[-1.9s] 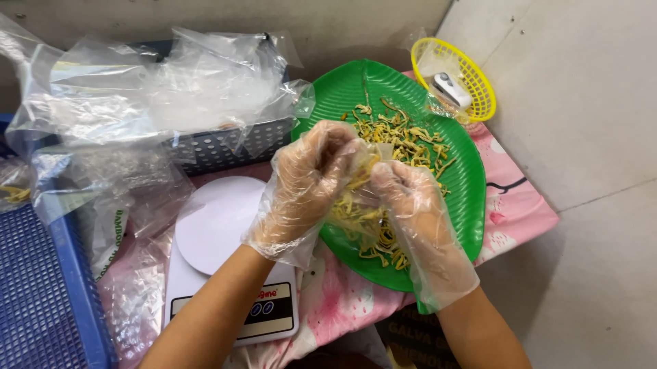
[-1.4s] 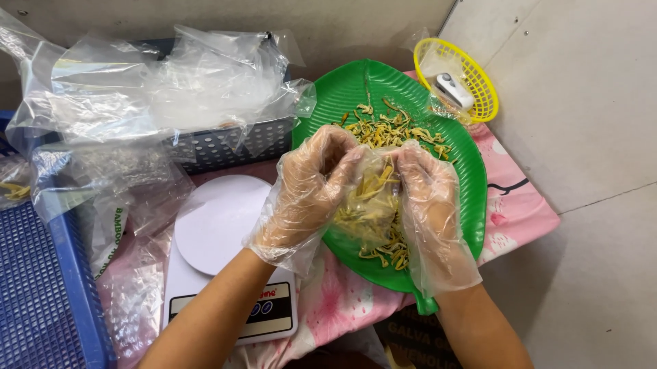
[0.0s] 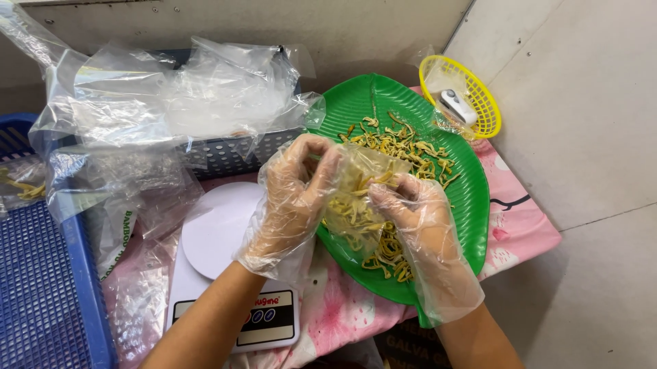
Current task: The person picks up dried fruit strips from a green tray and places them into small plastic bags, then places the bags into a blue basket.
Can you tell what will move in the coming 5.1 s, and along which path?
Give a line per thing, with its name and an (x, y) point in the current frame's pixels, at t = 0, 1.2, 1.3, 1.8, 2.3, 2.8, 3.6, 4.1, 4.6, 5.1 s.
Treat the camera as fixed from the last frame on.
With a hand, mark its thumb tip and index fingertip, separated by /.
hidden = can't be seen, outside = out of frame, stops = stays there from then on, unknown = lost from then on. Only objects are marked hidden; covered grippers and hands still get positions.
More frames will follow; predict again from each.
small clear plastic bag with fruit strips: (359, 193) (385, 169) (392, 159) (363, 220) (357, 188) (356, 186) (355, 188) (358, 180) (357, 183) (365, 181)
left hand: (338, 151)/(341, 153) (351, 165)/(341, 144) (354, 168)/(353, 155) (356, 185)/(388, 189) (347, 196)/(367, 149) (340, 157)/(346, 166) (339, 162)/(340, 172) (351, 182)/(341, 144) (359, 180)/(347, 133) (364, 181)/(361, 161)
right hand: (359, 188)/(362, 188) (385, 174)/(394, 157) (415, 166)/(411, 144) (362, 220)/(355, 216) (377, 228)/(380, 192) (368, 216)/(363, 210) (357, 196)/(373, 201) (362, 194)/(368, 198) (345, 199)/(356, 162) (361, 195)/(360, 189)

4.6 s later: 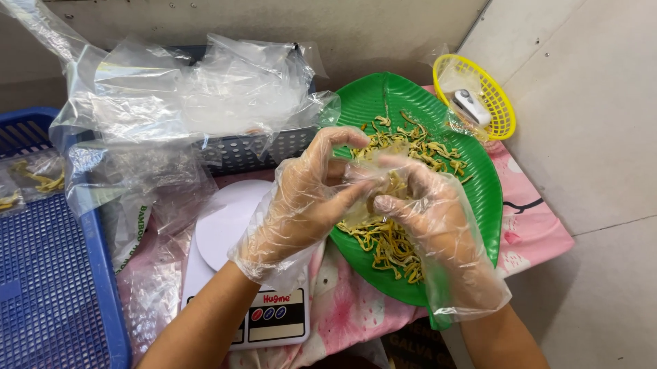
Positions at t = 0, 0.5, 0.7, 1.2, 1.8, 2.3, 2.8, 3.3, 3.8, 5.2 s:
small clear plastic bag with fruit strips: (374, 187) (382, 186) (385, 192) (386, 194) (418, 208) (412, 204) (396, 195) (359, 201) (211, 268) (30, 179)
left hand: (376, 184)/(365, 137) (384, 186)/(381, 166) (387, 191)/(370, 182) (366, 174)/(355, 187) (417, 228)/(421, 177) (407, 206)/(405, 198) (389, 179)/(376, 190) (348, 167)/(329, 179) (164, 225)/(158, 257) (41, 220)/(8, 222)
right hand: (360, 202)/(371, 165) (376, 199)/(375, 193) (378, 209)/(376, 198) (386, 214)/(386, 211) (412, 209)/(409, 202) (412, 209)/(418, 197) (410, 200)/(405, 142) (383, 198)/(379, 174) (242, 269)/(229, 232) (74, 165)/(79, 159)

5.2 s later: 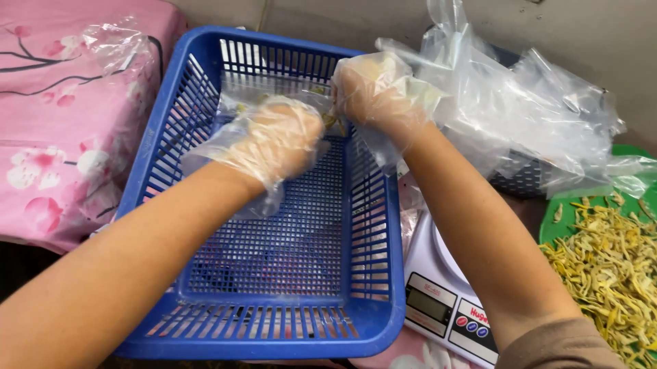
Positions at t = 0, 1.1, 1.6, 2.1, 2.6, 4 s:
long clear plastic bag: hidden hidden hidden hidden (584, 87) outside
left hand: (326, 149)/(301, 138) (381, 150)/(354, 141) (520, 98)/(538, 61) (509, 106)/(514, 102) (523, 106)/(504, 105) outside
right hand: (343, 110)/(352, 108) (474, 114)/(469, 118) (604, 94)/(587, 83) (539, 128)/(536, 124) (632, 77)/(614, 83) outside

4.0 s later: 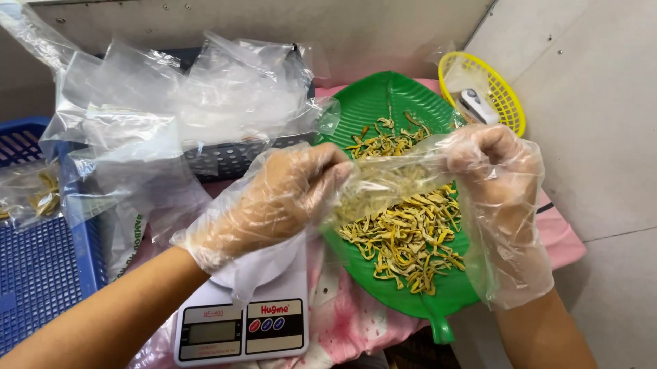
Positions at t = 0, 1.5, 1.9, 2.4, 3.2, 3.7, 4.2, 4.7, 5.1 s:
long clear plastic bag: (395, 176) (389, 183) (389, 186) (389, 187) (401, 182) (391, 180) (379, 161) (368, 170) (367, 164)
left hand: (347, 170)/(338, 189) (401, 212)/(389, 133) (391, 209)/(385, 176) (342, 221)/(369, 190) (354, 181)/(353, 199) (355, 209)/(354, 183) (331, 174)/(331, 153) (313, 132)/(307, 165) (291, 158)/(288, 182)
right hand: (456, 148)/(465, 166) (407, 163)/(399, 174) (390, 205)/(374, 188) (429, 157)/(421, 180) (471, 143)/(461, 174) (446, 150)/(431, 152) (446, 149)/(432, 144) (433, 170)/(417, 170) (452, 159)/(441, 145)

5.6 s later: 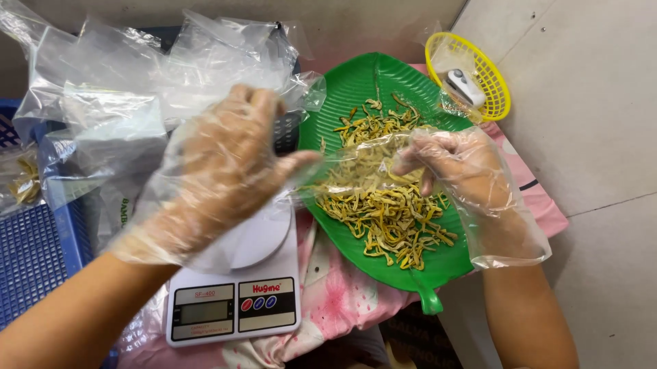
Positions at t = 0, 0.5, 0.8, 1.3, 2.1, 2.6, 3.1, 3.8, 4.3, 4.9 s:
long clear plastic bag: (364, 166) (378, 165) (377, 158) (361, 164) (364, 166) (372, 165) (376, 168) (371, 164) (363, 156) (365, 164)
pinch of dried fruit strips: hidden hidden hidden hidden (407, 158) (407, 156) (387, 161) (374, 161) (361, 162) (361, 167)
left hand: (320, 160)/(280, 123) (388, 177)/(375, 147) (355, 184)/(356, 154) (345, 188)/(348, 147) (342, 189)/(345, 157) (348, 192)/(354, 158) (358, 197)/(364, 168) (357, 193)/(371, 170) (359, 185)/(378, 148) (354, 190)/(372, 151)
right hand: (412, 135)/(401, 159) (392, 154)/(380, 173) (440, 128)/(424, 148) (383, 166)/(383, 161) (418, 168)/(405, 159) (424, 160)/(415, 148) (398, 152)/(391, 151) (396, 142)/(392, 131) (402, 169)/(400, 161) (406, 168)/(401, 160)

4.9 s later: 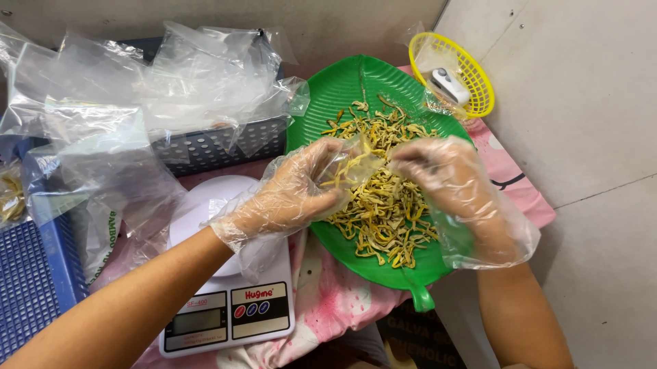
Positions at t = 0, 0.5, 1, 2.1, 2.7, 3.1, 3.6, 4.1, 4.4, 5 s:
long clear plastic bag: (352, 163) (356, 168) (353, 169) (393, 176) (399, 131) (368, 102) (390, 113) (392, 124) (394, 117) (389, 118)
pinch of dried fruit strips: (349, 166) (351, 172) (345, 177) (357, 255) (357, 225) (357, 209) (357, 191) (357, 169) (353, 156) (362, 146)
single dried fruit strip: (393, 164) (409, 137) (358, 167) hidden hidden hidden hidden hidden hidden hidden
left hand: (343, 189)/(358, 150) (345, 193)/(363, 156) (350, 187)/(367, 148) (362, 168)/(376, 167) (370, 201)/(365, 183) (354, 168)/(361, 174) (351, 159)/(357, 172) (350, 154)/(351, 152) (354, 176)/(357, 159) (358, 162)/(360, 155)
right hand: (393, 165)/(389, 158) (429, 129)/(437, 115) (378, 152)/(376, 151) (446, 117)/(438, 114) (455, 50)/(442, 32) (445, 99)/(388, 101) (386, 131)/(376, 133) (370, 160)/(376, 146) (383, 153)/(384, 139) (394, 143)/(392, 131)

